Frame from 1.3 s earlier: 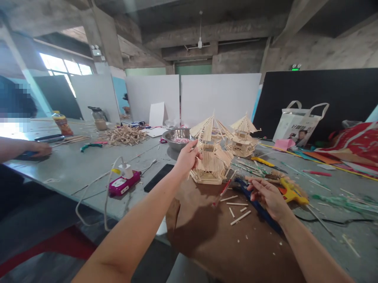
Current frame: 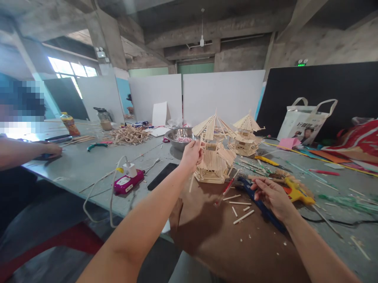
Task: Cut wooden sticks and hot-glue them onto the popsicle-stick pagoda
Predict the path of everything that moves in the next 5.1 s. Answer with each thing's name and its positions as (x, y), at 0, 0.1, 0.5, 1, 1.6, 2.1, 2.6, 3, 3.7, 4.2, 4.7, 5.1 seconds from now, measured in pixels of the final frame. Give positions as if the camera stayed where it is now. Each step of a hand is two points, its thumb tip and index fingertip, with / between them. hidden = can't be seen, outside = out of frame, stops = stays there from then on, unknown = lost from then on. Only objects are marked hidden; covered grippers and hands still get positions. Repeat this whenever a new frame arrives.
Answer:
blue cutting pliers: (258, 200) (258, 200) (258, 200) (258, 200) (258, 200) (258, 200) (258, 200) (257, 195) (268, 170) (268, 172) (269, 175) (279, 176)
long wooden stick: (196, 166) (195, 165) (194, 162) (198, 160) (200, 161) (200, 161) (197, 164) (230, 172) (227, 182) (229, 186) stops
left hand: (200, 140)/(204, 144) (200, 140)/(204, 143) (202, 139)/(206, 142) (206, 139)/(207, 142) (206, 141)/(209, 142) (206, 140)/(209, 143) (203, 144)/(205, 145) (232, 172)/(236, 178) (233, 178)/(233, 169) (235, 182)/(239, 176) (236, 184)/(240, 183) (238, 183)/(242, 184)
right hand: (256, 181)/(253, 181) (256, 182)/(252, 181) (256, 182)/(253, 181) (256, 182)/(253, 181) (256, 183)/(253, 183) (256, 182)/(253, 182) (260, 178)/(258, 179) (254, 200)/(262, 202) (268, 180)/(273, 185) (272, 182)/(268, 185) (260, 188)/(256, 182) (265, 190)/(253, 178)

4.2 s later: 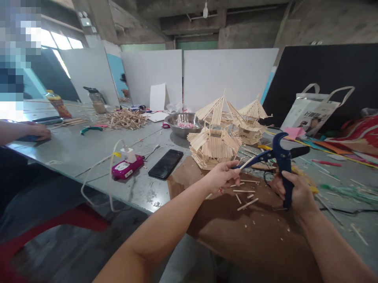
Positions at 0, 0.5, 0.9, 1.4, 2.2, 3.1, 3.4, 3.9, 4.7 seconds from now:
blue cutting pliers: (282, 160) (285, 164) (298, 165) (259, 166) (248, 173) (248, 173) (248, 174) (248, 173) (251, 175)
long wooden stick: (233, 174) (234, 177) (234, 176) (227, 165) (233, 171) (233, 170) (233, 170) (233, 171) (235, 175)
left hand: (241, 171)/(244, 164) (243, 172)/(245, 171) (245, 171)/(248, 172) (236, 160)/(232, 166) (238, 169)/(235, 174) (238, 168)/(235, 177) (238, 169)/(238, 174) (237, 168)/(238, 174) (242, 171)/(240, 179)
right hand: (281, 171)/(275, 174) (267, 176)/(263, 170) (274, 179)/(261, 166) (260, 179)/(258, 167) (252, 186)/(248, 172) (251, 186)/(249, 179) (250, 185)/(249, 179) (250, 185)/(250, 179) (252, 186)/(248, 173)

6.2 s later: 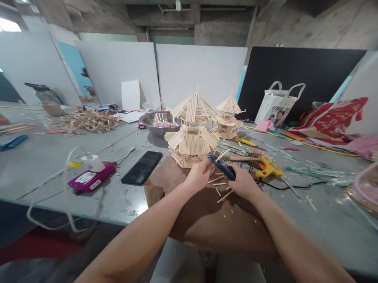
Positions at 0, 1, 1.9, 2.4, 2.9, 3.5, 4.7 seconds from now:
blue cutting pliers: (224, 167) (228, 172) (223, 174) (222, 174) (232, 181) stops
long wooden stick: (210, 167) (208, 168) (191, 180) (190, 183) (206, 181) stops
short wooden stick piece: hidden (219, 156) hidden hidden hidden (204, 158) (182, 129)
left hand: (214, 165)/(216, 169) (214, 164)/(210, 173) (218, 175)/(214, 179) (217, 176)/(213, 180) (215, 174)/(217, 168) (206, 160)/(208, 160) (186, 119)/(185, 123)
right hand: (228, 179)/(225, 169) (235, 183)/(232, 169) (223, 174)/(223, 175) (223, 174)/(226, 179) (227, 173)/(222, 163) (226, 174)/(226, 158) (224, 176)/(220, 173)

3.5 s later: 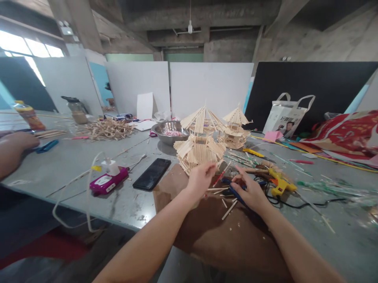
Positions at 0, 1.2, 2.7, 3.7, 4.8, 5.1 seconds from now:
yellow hot glue gun: (282, 183) (282, 183) (276, 176) (283, 164) (281, 168) (263, 163)
short wooden stick piece: (211, 167) (192, 138) (190, 143) (218, 164) (223, 170) (221, 167)
left hand: (214, 168)/(216, 168) (196, 129)/(195, 133) (194, 138)/(191, 142) (218, 169)/(215, 174) (222, 176)/(219, 180) (221, 175)/(218, 177)
right hand: (234, 184)/(233, 167) (232, 186)/(228, 183) (271, 173)/(273, 177) (275, 167)/(280, 167) (272, 170)/(272, 166) (255, 170)/(253, 168)

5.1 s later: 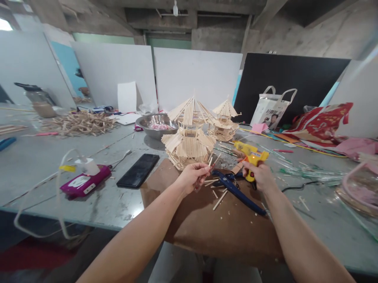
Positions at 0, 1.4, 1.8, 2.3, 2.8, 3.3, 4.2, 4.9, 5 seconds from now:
yellow hot glue gun: (251, 155) (238, 164) (238, 164) (237, 164) (236, 165) (235, 166) (234, 166) (245, 161) (247, 160)
short wooden stick piece: (210, 161) (209, 162) (209, 162) (209, 162) (208, 162) (209, 161) (208, 161) (205, 158) (202, 155)
left hand: (211, 168)/(208, 170) (211, 168)/(209, 170) (211, 168)/(209, 170) (211, 167)/(209, 170) (211, 167)/(210, 169) (210, 167)/(210, 167) (209, 166)/(209, 166) (208, 165)/(207, 164) (204, 162)/(204, 161)
right hand: (243, 162)/(241, 160) (230, 171)/(233, 174) (230, 171)/(232, 173) (229, 172)/(232, 174) (229, 173)/(232, 174) (228, 173)/(232, 174) (228, 176)/(228, 171) (237, 167)/(239, 172) (239, 166)/(240, 171)

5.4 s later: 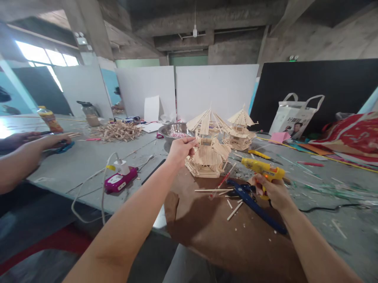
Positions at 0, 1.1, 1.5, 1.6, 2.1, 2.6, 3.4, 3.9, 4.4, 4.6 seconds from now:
left hand: (199, 141)/(197, 140) (200, 133)/(199, 134) (200, 132)/(199, 133) (201, 132)/(199, 133) (200, 132)/(199, 133) (201, 131)/(200, 133) (199, 132)/(198, 137) (202, 131)/(202, 136) (190, 134)/(196, 144) (214, 163)/(212, 168)
right hand: (257, 175)/(257, 181) (256, 176)/(256, 181) (255, 176)/(255, 180) (255, 176)/(256, 181) (254, 176)/(255, 180) (255, 176)/(255, 180) (255, 175)/(255, 180) (255, 176)/(254, 180) (257, 174)/(256, 178) (262, 170)/(260, 173)

